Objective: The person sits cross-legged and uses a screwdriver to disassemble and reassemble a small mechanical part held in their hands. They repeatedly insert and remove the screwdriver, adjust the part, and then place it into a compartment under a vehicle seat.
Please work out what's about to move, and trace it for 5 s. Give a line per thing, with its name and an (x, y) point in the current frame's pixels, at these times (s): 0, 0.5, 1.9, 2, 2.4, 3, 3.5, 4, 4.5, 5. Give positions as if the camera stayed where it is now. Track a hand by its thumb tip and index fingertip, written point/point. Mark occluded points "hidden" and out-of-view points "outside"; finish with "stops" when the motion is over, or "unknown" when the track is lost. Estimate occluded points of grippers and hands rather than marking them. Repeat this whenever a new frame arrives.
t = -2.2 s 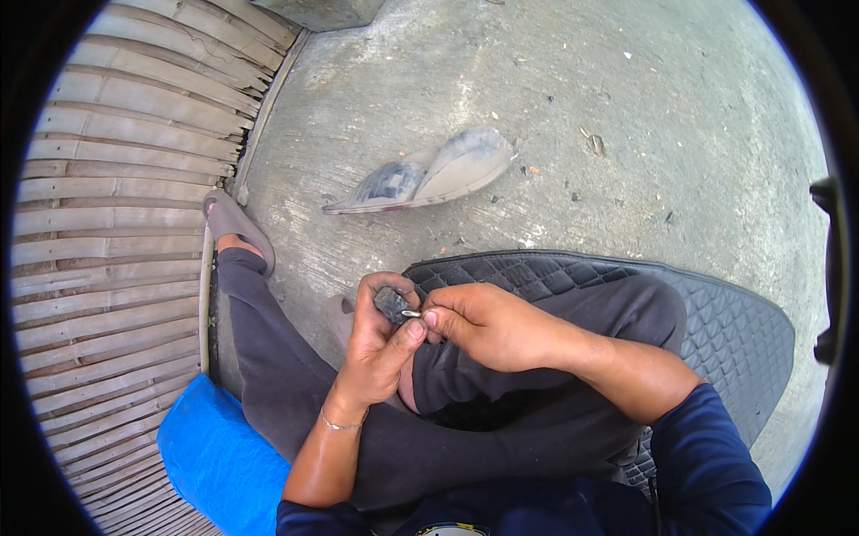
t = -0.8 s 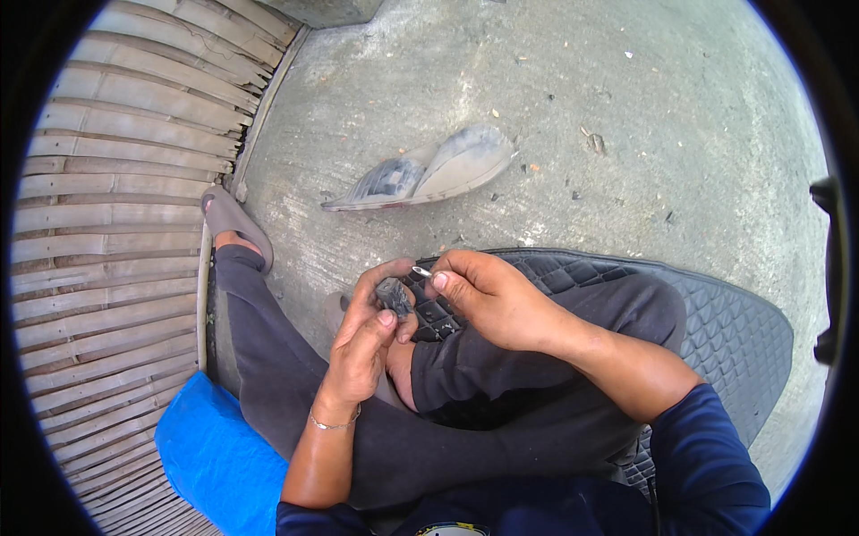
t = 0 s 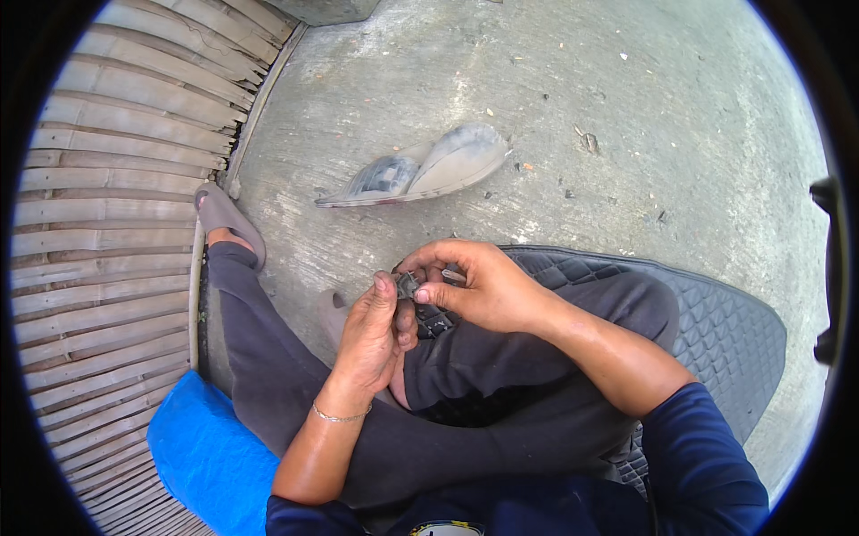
small black plastic clip: (405, 284) (404, 275) (419, 292) (416, 295) (409, 298) (411, 308) (417, 299) (423, 295) (428, 304) (402, 302)
screwdriver with orange and black handle: (452, 275) (451, 264) (468, 277) (471, 279) (474, 281) (474, 285) (470, 284) (468, 278) (469, 282) (478, 284)
left hand: (376, 273)/(417, 289) (406, 288)/(421, 271) (416, 309)/(398, 275) (412, 308)/(398, 276) (406, 307)/(402, 278) (399, 301)/(397, 285) (402, 303)/(396, 287) (403, 310)/(399, 284) (408, 313)/(403, 281) (398, 309)/(399, 279)
right hand: (418, 297)/(406, 272) (420, 294)/(408, 262) (426, 311)/(409, 276) (427, 315)/(412, 279) (425, 318)/(417, 281) (429, 313)/(421, 287) (423, 322)/(412, 278) (424, 319)/(413, 279) (430, 324)/(417, 286) (436, 308)/(414, 286)

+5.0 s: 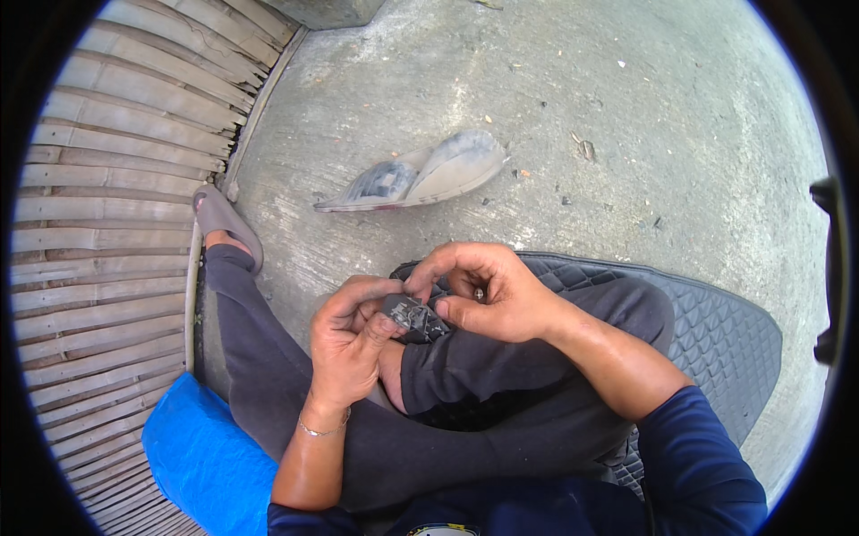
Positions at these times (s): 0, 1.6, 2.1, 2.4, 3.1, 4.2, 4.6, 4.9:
small black plastic clip: (403, 311) (363, 253) (411, 333) (477, 322) (703, 354) (779, 301) hidden hidden
screwdriver with orange and black handle: (479, 293) (459, 246) (453, 275) (487, 250) (733, 340) (771, 362) (783, 370) (775, 343)
left hand: (399, 318)/(400, 288) (365, 271)/(352, 254) (407, 343)/(404, 320) (488, 334)/(482, 301) (711, 363)/(703, 336) (774, 314)/(785, 290) unknown
right hand: (437, 318)/(415, 295) (426, 259)/(410, 242) (477, 164)/(440, 180) (514, 231)/(488, 225) (737, 339)/(736, 333) unknown

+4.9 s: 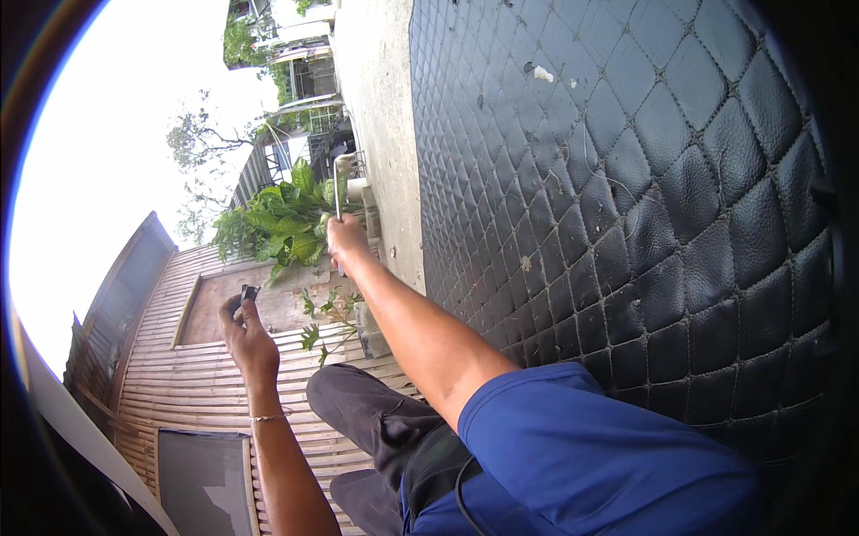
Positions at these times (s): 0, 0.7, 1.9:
small black plastic clip: (250, 292) (285, 295) (300, 291)
screwdriver with orange and black handle: (338, 217) (351, 289) (373, 257)
left hand: (244, 298)/(241, 295) (282, 295)/(279, 297) (297, 294)/(291, 298)
right hand: (332, 217)/(328, 224) (356, 298)/(357, 298) (367, 265)/(371, 271)

